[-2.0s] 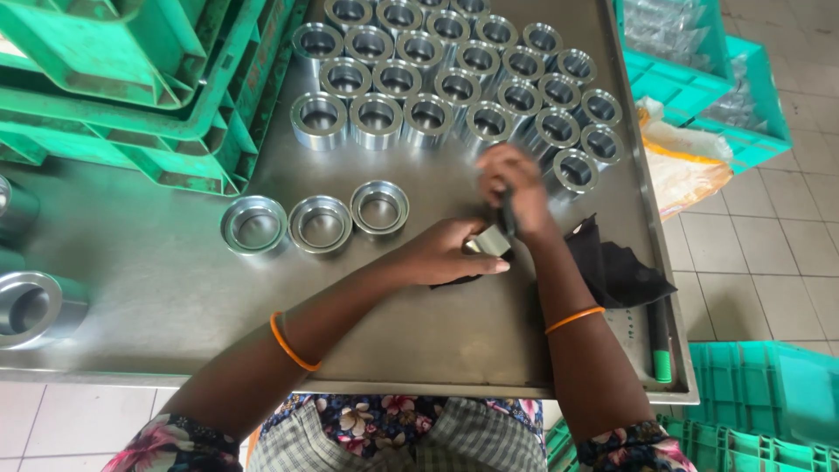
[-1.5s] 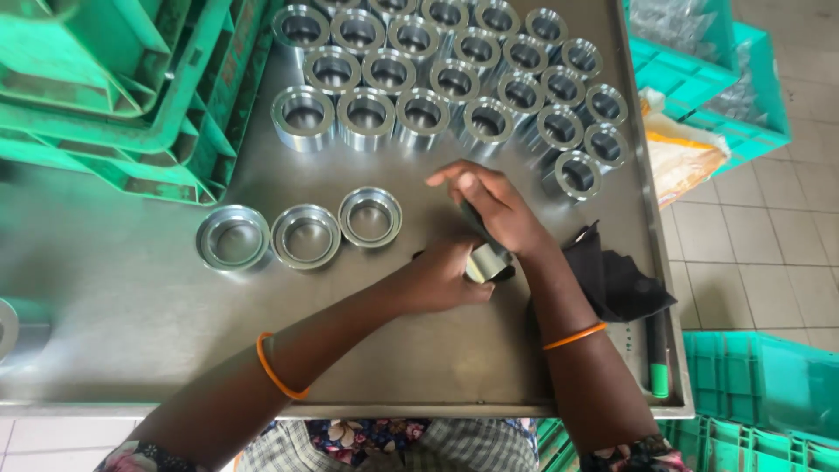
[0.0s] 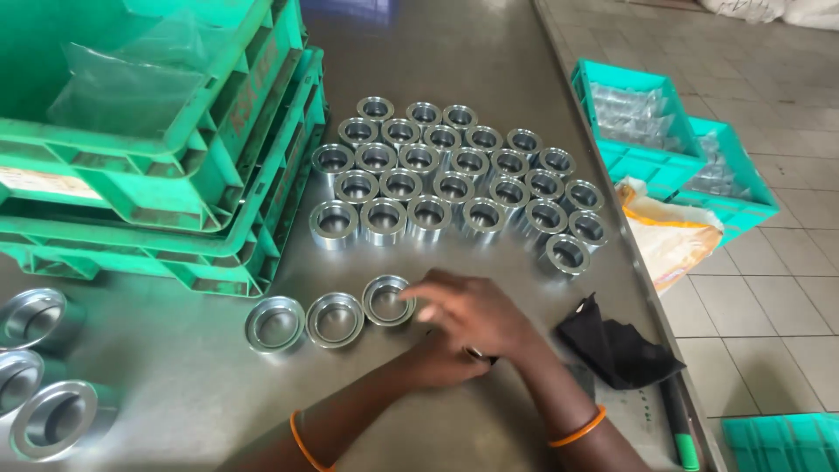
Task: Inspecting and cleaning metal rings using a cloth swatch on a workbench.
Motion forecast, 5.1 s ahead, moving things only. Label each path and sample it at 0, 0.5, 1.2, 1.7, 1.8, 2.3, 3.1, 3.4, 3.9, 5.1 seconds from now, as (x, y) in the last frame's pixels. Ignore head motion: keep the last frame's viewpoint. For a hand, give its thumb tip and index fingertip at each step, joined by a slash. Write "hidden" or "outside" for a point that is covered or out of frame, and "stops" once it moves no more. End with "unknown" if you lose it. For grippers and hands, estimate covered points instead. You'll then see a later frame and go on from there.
shiny metal ring: (475, 351) (472, 342) (479, 334) (474, 337) (473, 337) (468, 340) (456, 272) (459, 274) (457, 276) (427, 261)
left hand: (482, 364)/(489, 333) (479, 360)/(486, 339) (481, 360)/(489, 332) (475, 357)/(485, 332) (476, 361)/(485, 336) (478, 360)/(483, 334) (458, 308)/(459, 280) (459, 309)/(462, 283) (458, 312)/(459, 290) (447, 295)/(433, 274)
right hand: (433, 292)/(417, 281) (431, 294)/(416, 287) (462, 269)/(441, 280) (443, 276)/(429, 286) (426, 291)/(416, 291) (431, 291)/(418, 286) (450, 277)/(434, 253) (461, 267)/(450, 243) (454, 280)/(442, 258) (492, 273)/(494, 254)

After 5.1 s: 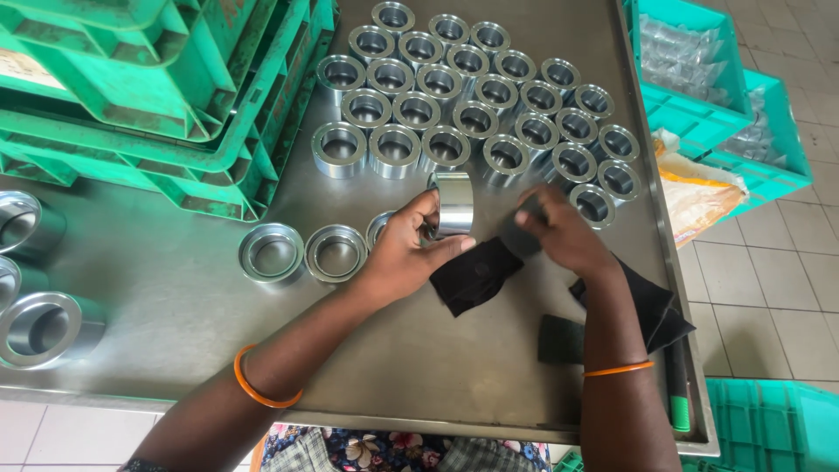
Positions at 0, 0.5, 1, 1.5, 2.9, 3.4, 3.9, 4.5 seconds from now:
shiny metal ring: (451, 203) (456, 202) (463, 203) (457, 209) (458, 205) (458, 206) (470, 228) (480, 222)
dark grey cloth swatch: (523, 229) (483, 241) (496, 238) (496, 231) (484, 245) (491, 236) (507, 237) (521, 286)
left hand: (469, 245)/(456, 219) (458, 247)/(464, 208) (457, 251)/(458, 224) (455, 256)/(455, 229) (453, 249)/(453, 222) (455, 254)/(449, 228) (479, 272)/(466, 247) (483, 264)/(481, 245)
right hand: (517, 224)/(522, 204) (456, 240)/(475, 207) (476, 233)/(477, 224) (476, 226)/(474, 222) (461, 235)/(463, 215) (469, 227)/(466, 215) (501, 222)/(490, 224) (496, 212)/(476, 199)

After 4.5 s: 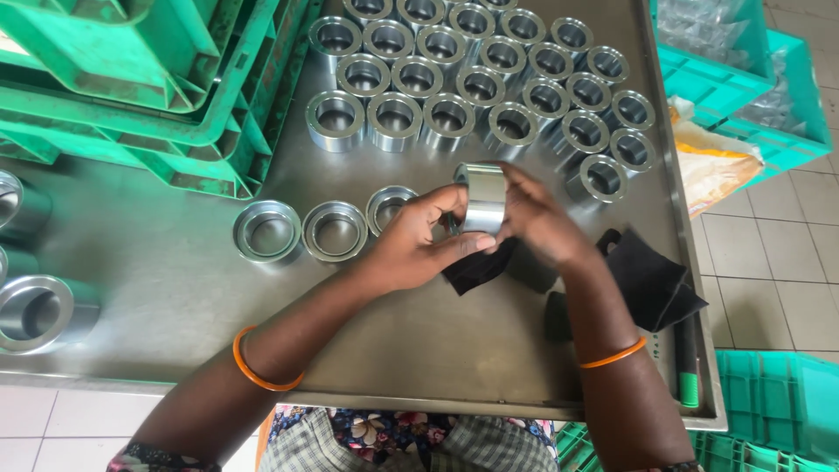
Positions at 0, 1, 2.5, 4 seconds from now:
shiny metal ring: (481, 198) (489, 199) (471, 194) (463, 171)
dark grey cloth swatch: (531, 269) (531, 269) (531, 269) (487, 218)
left hand: (485, 244)/(483, 223) (488, 247)/(492, 215) (479, 237)/(480, 206) (450, 233)/(464, 192)
right hand: (498, 187)/(477, 174) (481, 206)/(474, 171) (493, 218)/(484, 190) (479, 202)/(479, 183)

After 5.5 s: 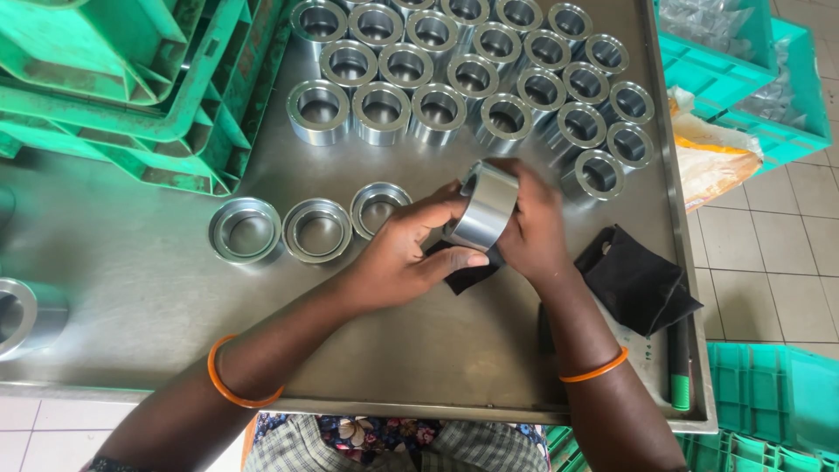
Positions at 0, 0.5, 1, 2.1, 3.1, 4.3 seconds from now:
shiny metal ring: (482, 206) (488, 209) (485, 209) (429, 189) (361, 146) (341, 191)
shiny metal ring: (379, 210) (379, 210) (379, 210) (379, 210) (379, 210) (394, 199)
left hand: (481, 263)/(487, 220) (487, 264)/(491, 221) (483, 263)/(491, 219) (377, 143)/(425, 136) (394, 167)/(376, 103) (318, 246)/(276, 205)
right hand: (490, 198)/(483, 172) (488, 209)/(484, 164) (491, 202)/(479, 167) (432, 238)/(437, 193) (461, 215)/(464, 226) (392, 231)/(401, 211)

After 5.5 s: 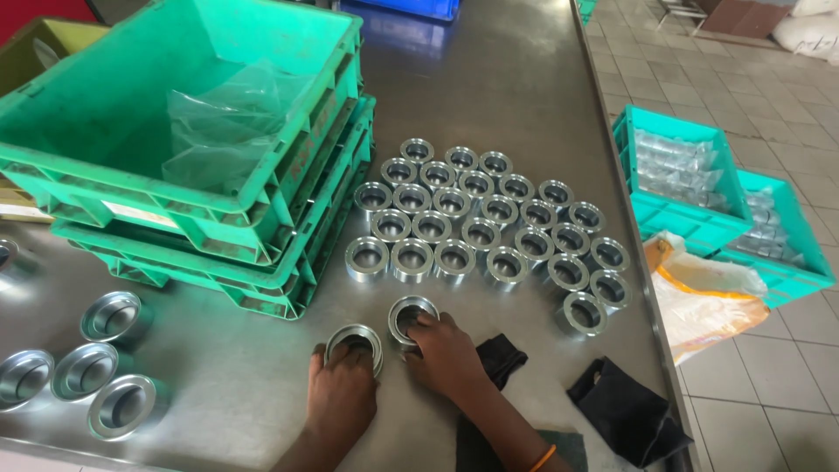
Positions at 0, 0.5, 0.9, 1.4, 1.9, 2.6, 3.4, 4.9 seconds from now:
shiny metal ring: (413, 330) (412, 332) (413, 333) (416, 332) (424, 332) (315, 213) (236, 179) (238, 176)
shiny metal ring: (413, 316) (412, 318) (413, 317) (416, 318) (424, 318) (354, 181) (249, 158) (245, 155)
shiny metal ring: (354, 346) (340, 328) (214, 99) (233, 178) (246, 231) stops
shiny metal ring: (354, 362) (359, 352) (251, 117) (263, 191) (270, 239) stops
clear plastic bag: (236, 125) (236, 125) (236, 125) (236, 125) (236, 125) (236, 125) (221, 142) (200, 153)
left hand: (374, 385)/(368, 360) (368, 343)/(351, 335) (269, 130)/(235, 112) (284, 200)/(258, 208) (228, 192)/(188, 164) (250, 231)/(256, 191) (218, 213)/(220, 200) (185, 198)/(171, 183)
right hand: (405, 361)/(409, 339) (403, 360)/(408, 338) (405, 359)/(411, 339) (407, 357)/(416, 340) (411, 358)/(421, 336) (337, 248)/(342, 216) (231, 196)/(241, 141) (234, 197)/(245, 144)

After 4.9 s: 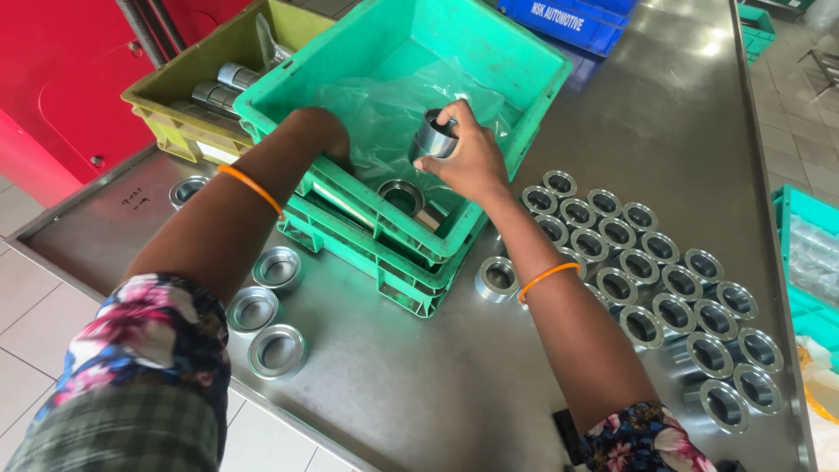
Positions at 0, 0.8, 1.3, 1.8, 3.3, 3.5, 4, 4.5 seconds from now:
shiny metal ring: (427, 148) (431, 133) (441, 127) (417, 155) hidden hidden hidden hidden
shiny metal ring: (438, 131) (441, 117) (450, 111) (431, 132) hidden hidden hidden hidden
shiny metal ring: (497, 279) (497, 279) (497, 279) (497, 279) (497, 279) (497, 279) (482, 256) (523, 327)
left hand: (356, 158)/(346, 142) (407, 211)/(401, 202) (421, 183)/(416, 174) (372, 163)/(362, 147) (399, 165)/(374, 157) (390, 147)/(379, 128) (491, 280)/(507, 242) (534, 329)/(526, 328)
right hand: (417, 166)/(445, 121) (416, 155)/(449, 113) (420, 149)/(456, 74) (419, 170)/(414, 112) (437, 118)/(420, 80) (593, 275)/(588, 240) (606, 376)/(604, 361) (597, 398)/(620, 348)

